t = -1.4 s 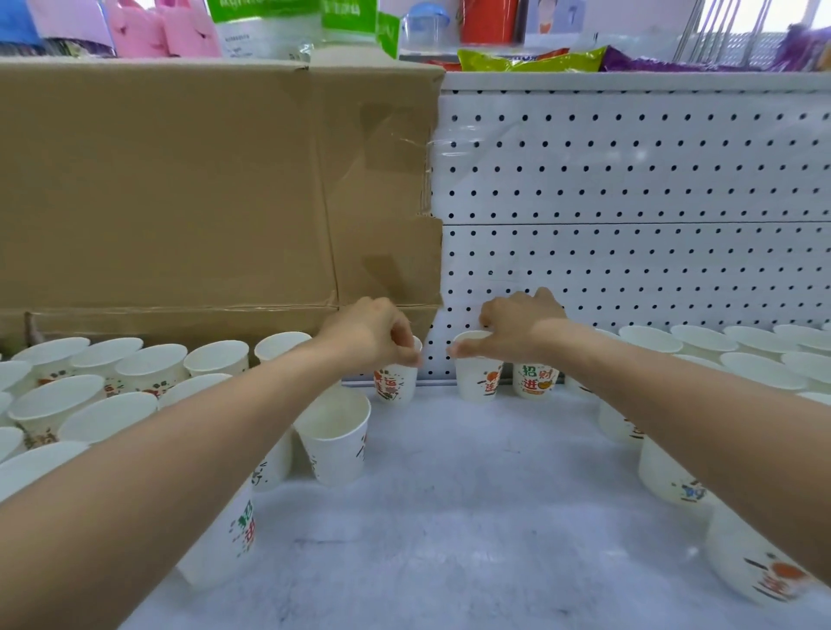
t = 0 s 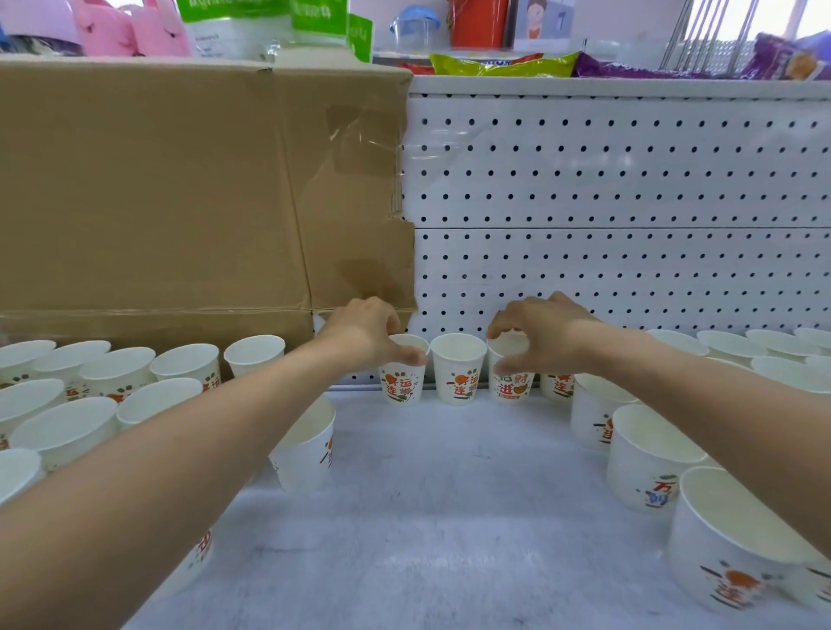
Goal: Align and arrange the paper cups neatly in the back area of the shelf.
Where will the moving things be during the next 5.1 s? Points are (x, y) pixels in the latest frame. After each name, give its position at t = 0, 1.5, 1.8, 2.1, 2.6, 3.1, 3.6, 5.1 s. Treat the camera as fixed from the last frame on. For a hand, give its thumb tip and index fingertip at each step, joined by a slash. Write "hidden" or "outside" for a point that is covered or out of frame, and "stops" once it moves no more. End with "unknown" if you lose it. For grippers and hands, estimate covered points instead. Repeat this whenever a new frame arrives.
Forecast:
white paper cup with green and red characters: (512, 369) (485, 351) (485, 351) (485, 351) (485, 351) (485, 351) (485, 351) (510, 367)
white paper cup with green and red characters: (255, 355) (280, 369) (279, 365) (285, 370) (295, 370) (293, 370) (298, 394) (292, 369)
white paper cup with orange print: hidden (305, 411) (297, 401) (334, 377) (344, 377) (347, 374) (357, 369) (350, 368)
left hand: (429, 357)/(396, 337) (269, 373)/(274, 365) (280, 365)/(279, 363) (288, 361)/(288, 360) (304, 358)/(295, 334) (305, 356)/(294, 334) (353, 365)/(360, 352) (295, 352)/(301, 332)
right hand: (491, 363)/(485, 330) (313, 409)/(323, 408) (276, 379)/(323, 376) (349, 346)/(351, 364) (323, 357)/(340, 363) (364, 368)/(361, 345) (407, 370)/(412, 351) (506, 333)/(513, 342)

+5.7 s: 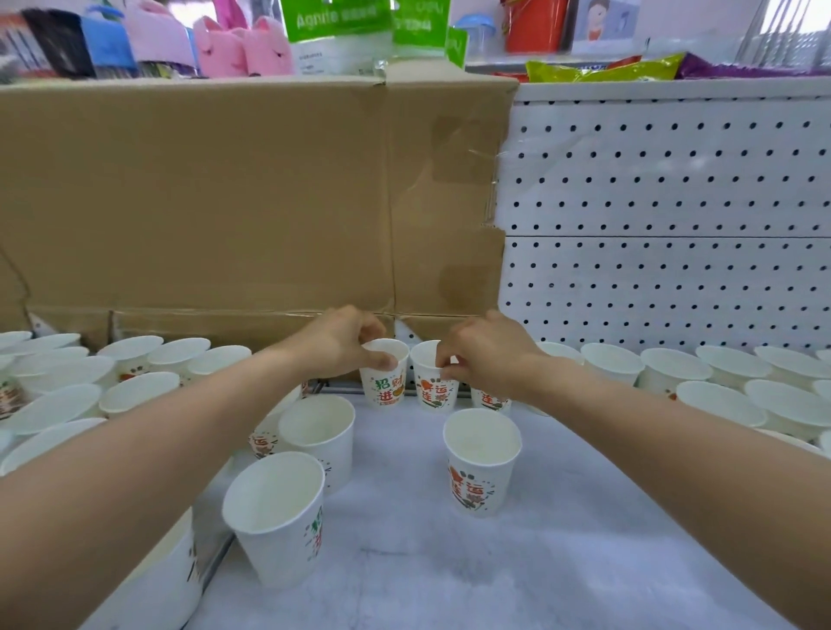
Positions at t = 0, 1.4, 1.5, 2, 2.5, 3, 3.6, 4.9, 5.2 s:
white paper cup with orange print: (480, 460) (642, 379) (637, 405) (641, 447) (656, 451) (653, 432) (651, 431) (760, 500) (760, 500)
white paper cup with orange print: (318, 436) (394, 439) (403, 436) (485, 454) (519, 446) (563, 426) (575, 425) (608, 431) (608, 431)
white paper cup with green and red characters: (277, 516) (277, 516) (277, 516) (277, 516) (277, 516) hidden hidden (304, 520) (536, 503)
white paper cup with orange print: (156, 585) (156, 585) (156, 585) (156, 585) hidden hidden hidden (173, 570) (375, 577)
left hand: (396, 363)/(385, 337) (430, 440)/(446, 398) (417, 436)/(433, 388) (491, 426)/(499, 425) (538, 466)/(532, 392) (579, 439)/(569, 367) (595, 430)/(577, 369) (140, 613)/(156, 600) (339, 580)/(346, 605)
right hand: (435, 367)/(437, 365) (632, 383)/(616, 324) (624, 418)/(605, 354) (632, 465)/(592, 390) (664, 453)/(602, 381) (663, 439)/(603, 376) (655, 431)/(606, 370) (298, 553)/(306, 542) (525, 534)/(549, 528)

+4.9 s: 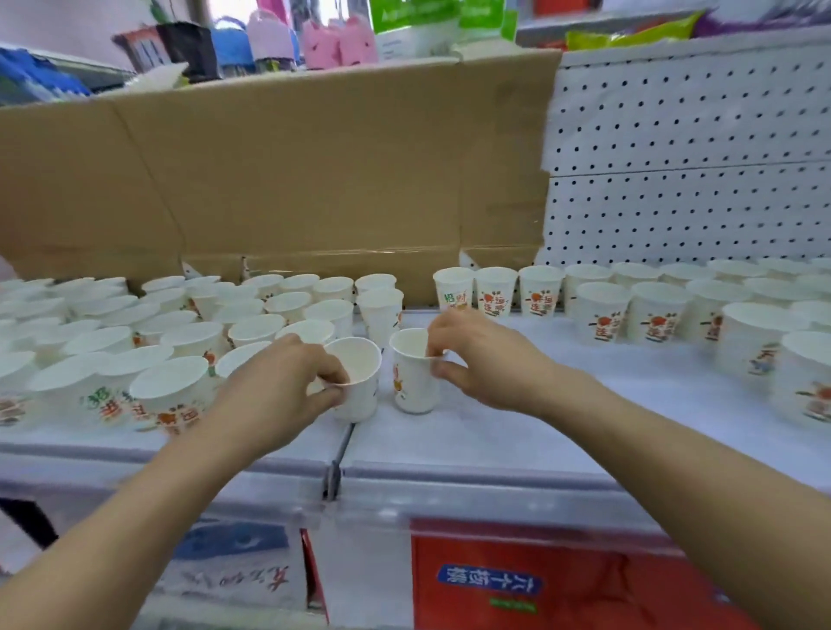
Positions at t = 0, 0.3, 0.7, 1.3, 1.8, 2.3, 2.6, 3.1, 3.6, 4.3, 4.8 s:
white paper cup with green and red characters: (415, 370) (576, 347) (627, 366) (673, 352) (684, 349) (685, 343) (687, 342) hidden hidden (689, 321) (689, 321)
white paper cup with orange print: (353, 378) (478, 377) (535, 367) (592, 354) (623, 347) (633, 341) (634, 340) (630, 334) (626, 328) stops
white paper cup with red, blue and green characters: (241, 365) (241, 365) (241, 365) (241, 365) (241, 365) (241, 365) (241, 365) (241, 365) (254, 383) (580, 392) (666, 385)
white paper cup with green and red characters: (306, 336) (306, 336) (306, 336) (306, 336) (306, 336) (306, 336) (306, 336) (306, 336) (307, 356) (673, 379) (742, 387)
left hand: (349, 387)/(356, 381) (457, 374)/(467, 377) (536, 369)/(541, 315) (611, 354)/(597, 307) (640, 341)/(618, 296) (647, 336)/(621, 294) (651, 332)/(622, 291) (516, 346)/(513, 329) (247, 377)/(244, 358) (566, 382)/(572, 378) (672, 384)/(661, 361)
right hand: (431, 361)/(432, 360) (571, 342)/(586, 339) (641, 354)/(612, 295) (699, 354)/(638, 302) (693, 343)/(657, 296) (706, 342)/(668, 288) (708, 337)/(673, 288) (537, 331)/(528, 323) (333, 338)/(316, 328) (705, 380)/(705, 380) (771, 390)/(775, 383)

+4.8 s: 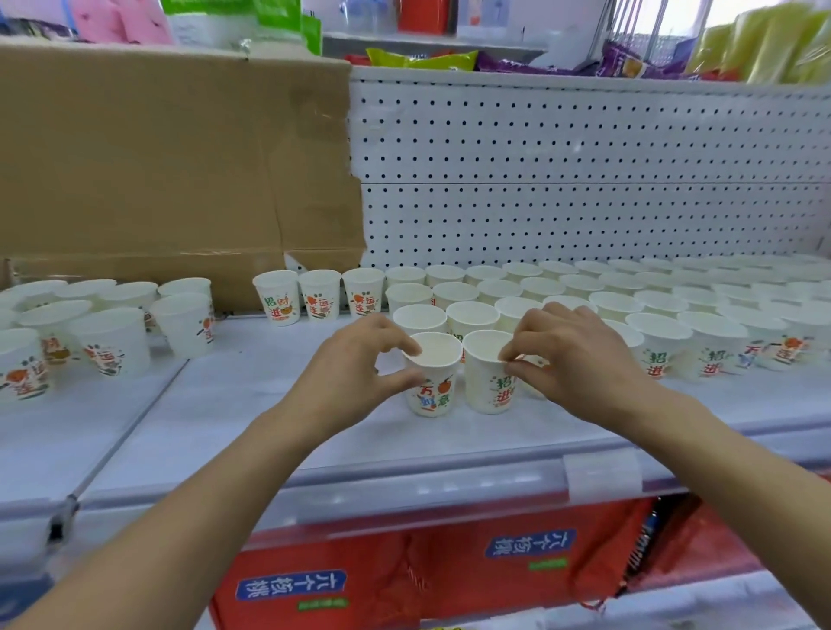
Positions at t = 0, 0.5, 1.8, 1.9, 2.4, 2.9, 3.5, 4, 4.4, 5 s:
white paper cup with orange print: (113, 342) (113, 342) (113, 342) (113, 342) (113, 342) (113, 342) (203, 352) (273, 364) (263, 356) (286, 335)
white paper cup with orange print: (183, 325) (183, 325) (183, 325) (183, 325) (183, 325) (186, 324) (291, 339) (331, 342) (338, 340) (354, 326)
left hand: (425, 374)/(422, 353) (437, 361)/(435, 360) (444, 358)/(430, 340) (443, 358)/(429, 340) (378, 372)/(359, 332) (71, 331)/(92, 313) (194, 335)/(179, 336) (253, 332)/(269, 299) (242, 364)/(295, 317) (278, 333)/(296, 303)
right hand: (505, 371)/(506, 365) (503, 362)/(500, 356) (500, 366)/(505, 364) (500, 367)/(504, 362) (409, 348)/(401, 351) (197, 306)/(171, 286) (256, 307)/(273, 310) (298, 333)/(288, 297) (310, 334)/(298, 301) (336, 321)/(329, 278)

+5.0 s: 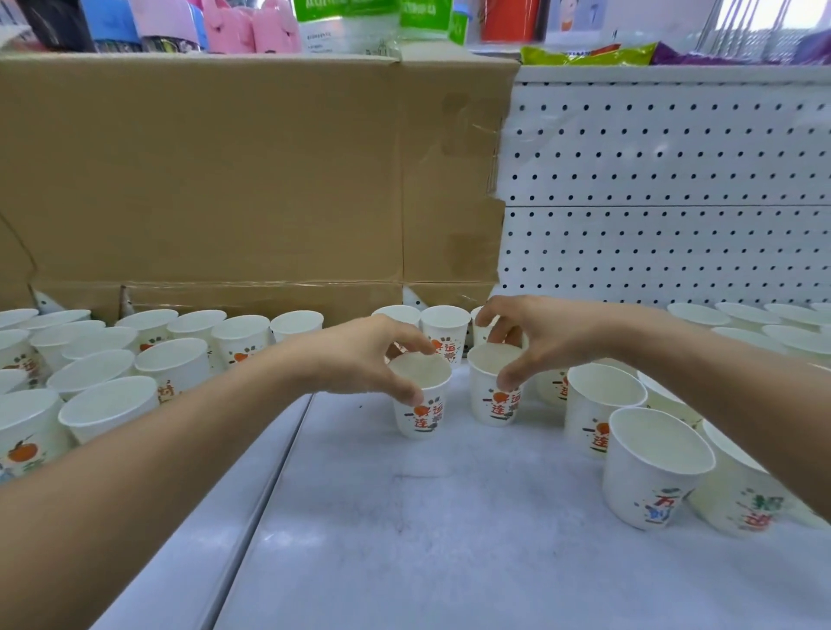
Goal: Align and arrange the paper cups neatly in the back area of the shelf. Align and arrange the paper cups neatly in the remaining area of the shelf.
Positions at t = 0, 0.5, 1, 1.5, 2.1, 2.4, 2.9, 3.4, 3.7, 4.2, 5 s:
white paper cup with orange print: (421, 394) (436, 375) (450, 370) (447, 366) (449, 351) stops
white paper cup with orange print: (496, 383) (503, 372) (507, 371) (504, 370) (503, 355) stops
white paper cup with orange print: outside outside outside outside outside outside outside (84, 531) (296, 474) (362, 447) (451, 417)
white paper cup with orange print: (114, 408) (114, 408) (114, 408) (114, 408) (114, 408) (123, 425) (309, 455) (416, 455) (474, 447) (492, 429) (526, 417)
left hand: (426, 400)/(439, 357) (425, 371)/(437, 363) (438, 364)/(442, 361) (433, 360)/(439, 349) (76, 377)/(97, 359) outside/(25, 402) (13, 554)/(52, 462) (172, 475)/(175, 447) (379, 419)/(373, 396) (376, 461)/(395, 383) (476, 418)/(457, 349)
right hand: (495, 386)/(475, 326) (501, 374)/(494, 331) (502, 371)/(495, 319) (494, 362)/(495, 318) (194, 401)/(186, 365) (114, 416)/(105, 402) (292, 447)/(304, 451) (419, 465)/(438, 464) (468, 456)/(478, 427) (478, 438)/(456, 332) (526, 424)/(496, 332)

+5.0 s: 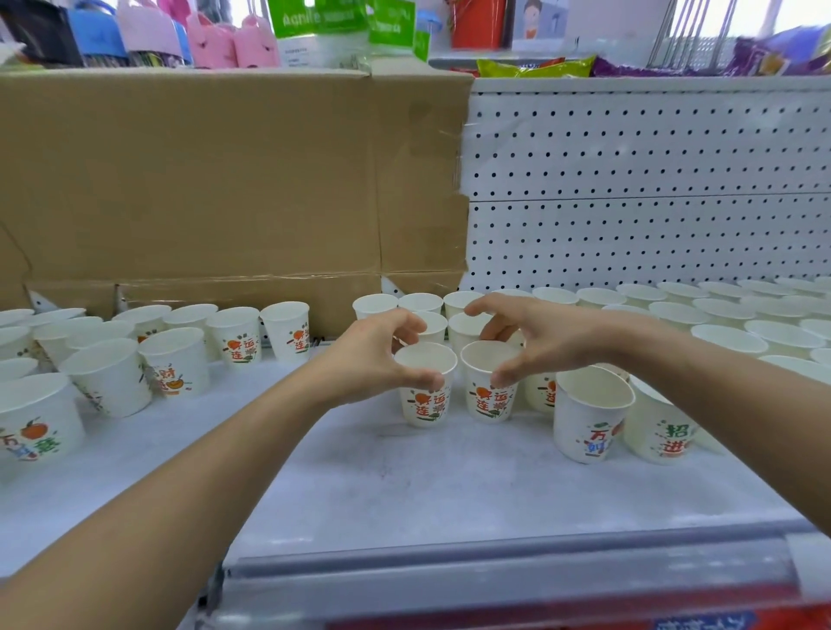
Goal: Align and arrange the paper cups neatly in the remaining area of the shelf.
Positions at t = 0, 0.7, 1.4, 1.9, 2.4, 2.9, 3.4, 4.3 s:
white paper cup with orange print: (235, 335) (235, 335) (235, 335) (233, 334) (273, 329) (279, 326) stops
white paper cup with orange print: (287, 329) (287, 329) (287, 329) (279, 325) (321, 324) (326, 324) (331, 318) (331, 318)
white paper cup with orange print: (191, 317) (191, 317) hidden hidden hidden hidden (171, 313) (221, 326)
white paper cup with green and red characters: (175, 361) (175, 361) (175, 361) (175, 361) (175, 361) (175, 361) (175, 361) (286, 363)
left hand: (445, 378)/(429, 324) (455, 356)/(433, 313) (212, 341)/(215, 323) (228, 330)/(235, 325) (259, 322)/(270, 315) (265, 320)/(270, 318) (162, 305)/(175, 300) (214, 317)/(221, 320)
right hand: (487, 382)/(462, 308) (489, 314)/(479, 276) (315, 320)/(299, 314) (290, 313)/(287, 316) (320, 321)/(315, 307) (319, 315)/(322, 313) (171, 354)/(164, 329) (281, 353)/(288, 352)

